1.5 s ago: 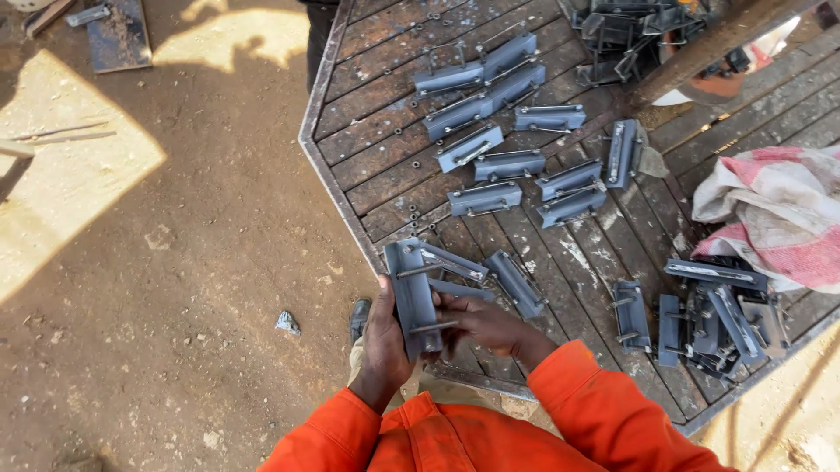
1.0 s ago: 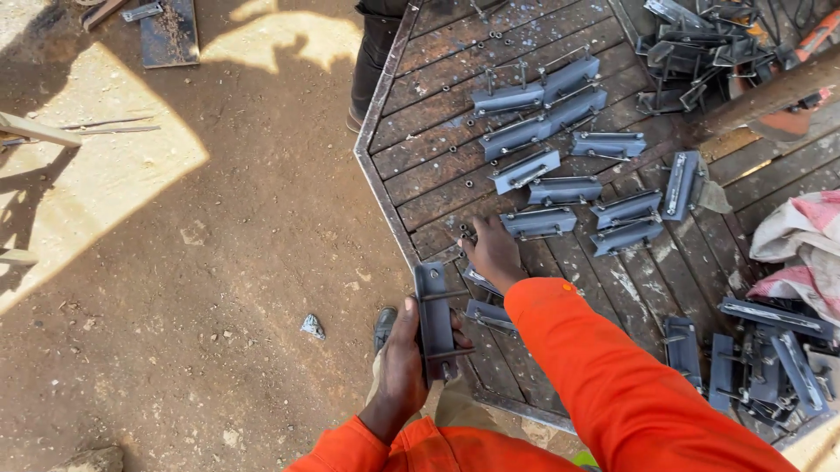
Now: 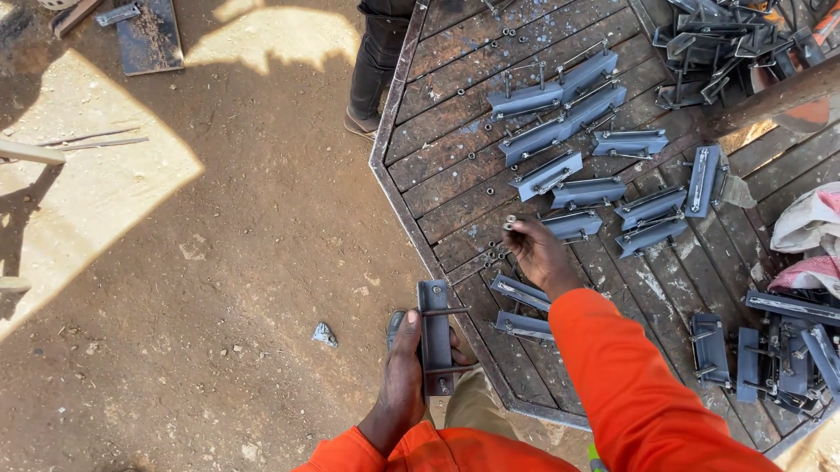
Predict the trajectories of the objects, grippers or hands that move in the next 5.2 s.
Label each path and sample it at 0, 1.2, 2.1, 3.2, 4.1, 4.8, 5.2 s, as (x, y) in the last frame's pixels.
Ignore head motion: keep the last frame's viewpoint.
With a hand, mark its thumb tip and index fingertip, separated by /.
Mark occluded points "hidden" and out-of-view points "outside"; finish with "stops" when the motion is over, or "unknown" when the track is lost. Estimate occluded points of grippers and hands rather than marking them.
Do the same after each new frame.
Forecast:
gray steel angle bracket with bolts: (436, 337) (460, 349) (548, 384) (594, 394) (616, 397) (622, 396) (613, 390)
small steel nuts: (509, 223) (506, 331) (601, 377) (640, 390) hidden hidden hidden
left hand: (411, 312)/(444, 321) (472, 324)/(473, 319) (578, 360)/(566, 357) (632, 367)/(614, 361) (650, 377)/(638, 372) (659, 376)/(647, 371) (651, 371)/(639, 361)
right hand: (514, 224)/(512, 219) (509, 327)/(499, 322) (598, 383)/(600, 367) (620, 402)/(635, 380) (664, 386)/(632, 393) (654, 381)/(634, 387) (653, 383)/(635, 389)

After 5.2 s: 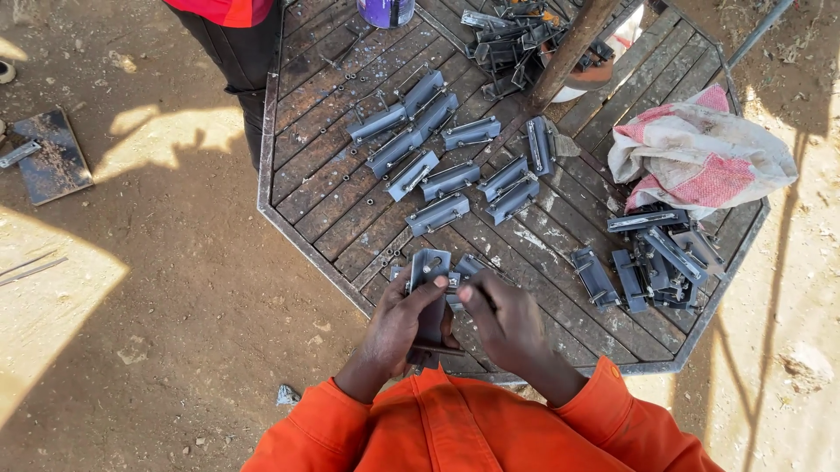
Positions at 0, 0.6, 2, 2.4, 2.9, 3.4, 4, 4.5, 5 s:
gray steel angle bracket with bolts: (428, 300) (422, 299) (399, 296) (400, 290) (407, 287) (407, 291) (412, 304) (412, 309) (417, 308)
left hand: (443, 274)/(446, 274) (429, 270)/(434, 271) (397, 259)/(403, 267) (400, 258)/(403, 269) (406, 254)/(409, 263) (406, 255)/(409, 263) (413, 273)/(417, 279) (416, 280)/(428, 283) (385, 273)/(424, 275)
right hand: (465, 288)/(464, 302) (470, 289)/(450, 294) (456, 304)/(446, 337) (451, 317)/(450, 308) (461, 294)/(463, 336) (461, 293)/(447, 320) (451, 316)/(459, 356) (466, 304)/(451, 352) (480, 321)/(469, 293)

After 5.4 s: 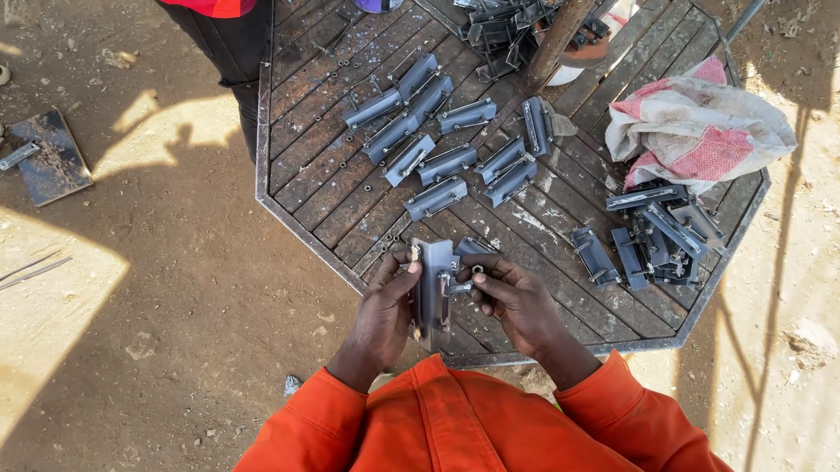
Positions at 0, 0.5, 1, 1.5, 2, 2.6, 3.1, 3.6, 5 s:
gray steel angle bracket with bolts: (432, 295) (424, 310) (430, 311) (428, 306) (433, 310) (433, 314) (431, 318) (439, 310) (436, 330)
small steel nuts: (476, 271) (464, 257) (452, 256) hidden hidden hidden hidden hidden hidden
left hand: (416, 264)/(419, 259) (398, 257)/(417, 258) (407, 257)/(424, 258) (409, 251)/(421, 255) (422, 255)/(431, 267) (419, 255)/(432, 267) (419, 254)/(432, 268) (438, 249)/(445, 271) (427, 272)/(439, 295)
right hand: (477, 276)/(465, 262) (471, 263)/(454, 252) (457, 266)/(461, 264) (455, 256)/(450, 251) (453, 243)/(468, 277) (465, 268)/(458, 266) (459, 270)/(462, 263) (483, 248)/(472, 296) (468, 271)/(482, 309)

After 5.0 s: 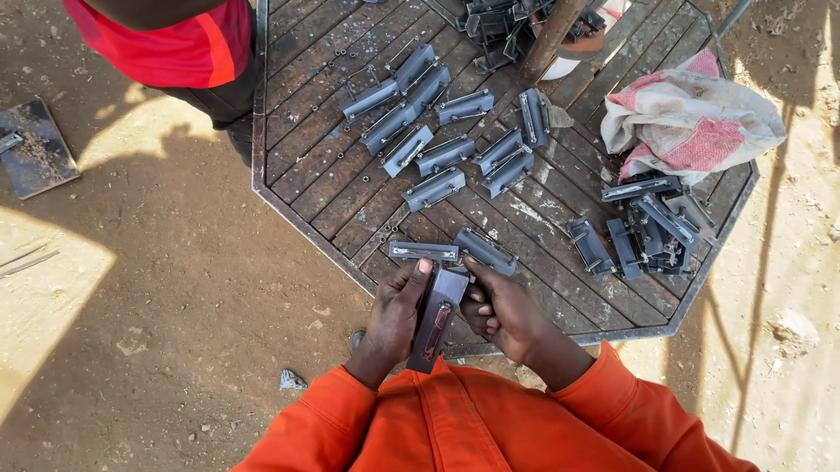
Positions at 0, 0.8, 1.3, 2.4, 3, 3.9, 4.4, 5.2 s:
gray steel angle bracket with bolts: (437, 319) (435, 310) (438, 299) (440, 303) (400, 279) (405, 277) (422, 270) (437, 272)
left hand: (428, 261)/(439, 283) (428, 251)/(439, 275) (433, 236)/(445, 264) (432, 252)/(452, 271) (396, 243)/(400, 258) (403, 235)/(401, 253) (422, 226)/(412, 245) (439, 234)/(430, 251)
right hand: (468, 260)/(482, 298) (472, 250)/(482, 293) (470, 243)/(469, 266) (469, 254)/(472, 284) (478, 296)/(461, 284) (456, 304)/(438, 292) (460, 296)/(455, 316) (473, 288)/(480, 331)

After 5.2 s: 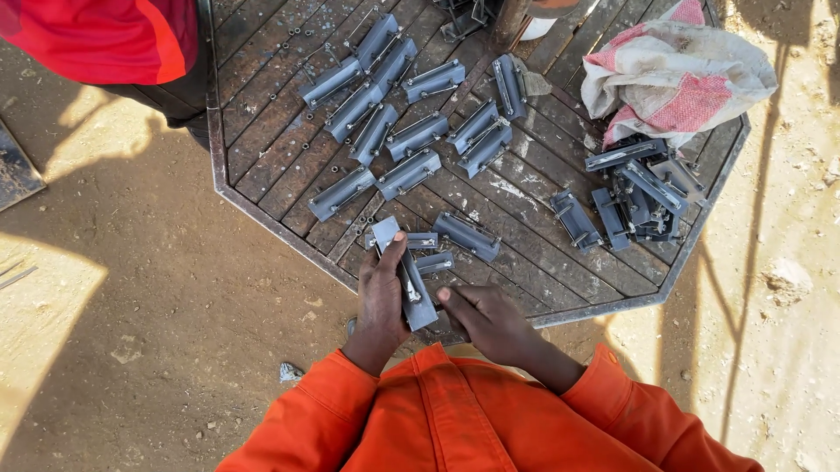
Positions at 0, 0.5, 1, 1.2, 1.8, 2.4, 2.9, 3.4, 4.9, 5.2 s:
gray steel angle bracket with bolts: (404, 273) (416, 277) (422, 278) (431, 276) (453, 263) (512, 250) (581, 209) (601, 214) stops
gray steel angle bracket with bolts: (408, 240) (408, 240) (408, 240) (408, 240) (408, 240) (408, 240) (408, 240) (408, 240) (353, 249) (342, 267)
left hand: (405, 230)/(398, 248) (421, 236)/(416, 250) (425, 237)/(424, 248) (432, 235)/(427, 244) (452, 229)/(448, 232) (519, 211)/(480, 211) (546, 232)/(553, 238) (487, 242)/(500, 254) (344, 247)/(351, 252) (335, 261)/(336, 267)
right hand: (445, 285)/(457, 328) (454, 282)/(462, 326) (458, 303)/(455, 312) (468, 280)/(475, 325) (496, 280)/(503, 298) (536, 251)/(521, 247) (573, 226)/(595, 214) (551, 222)/(567, 202) (370, 264)/(369, 259) (361, 276)/(356, 272)

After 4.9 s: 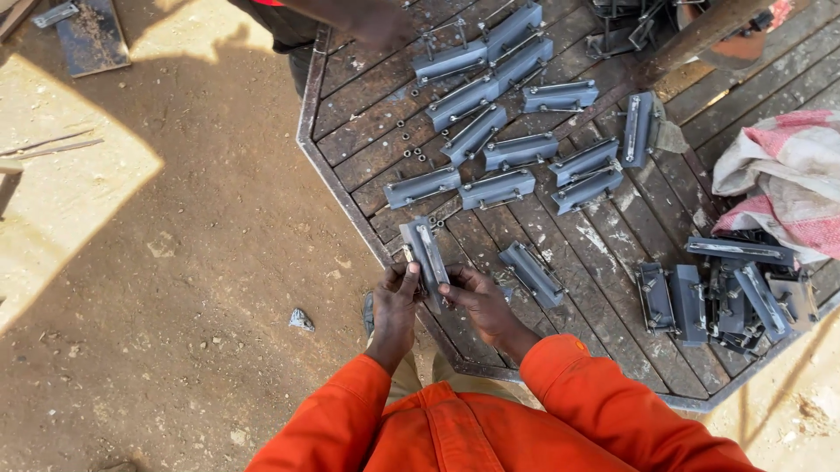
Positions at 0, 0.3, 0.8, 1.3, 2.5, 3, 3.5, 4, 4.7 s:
gray steel angle bracket with bolts: (425, 262) (407, 276) (388, 294) (368, 326) (369, 325) (418, 336) (478, 340) (537, 350) (559, 358)
small steel nuts: hidden (429, 223) (429, 223) (431, 214) (403, 302) (473, 334) (547, 346) (619, 343) (617, 330)
left hand: (418, 259)/(422, 264) (403, 268)/(402, 273) (416, 302)/(390, 300) (391, 324)/(381, 321) (393, 296)/(378, 304) (461, 313)/(428, 312) (521, 319)/(485, 318) (587, 325)/(548, 331) (609, 323)/(573, 328)
right hand: (438, 284)/(436, 275) (425, 294)/(419, 285) (444, 238)/(447, 230) (433, 215)/(438, 207) (414, 302)/(413, 287) (470, 321)/(470, 310) (534, 332)/(533, 320) (593, 331)/(591, 315) (593, 325)/(601, 306)

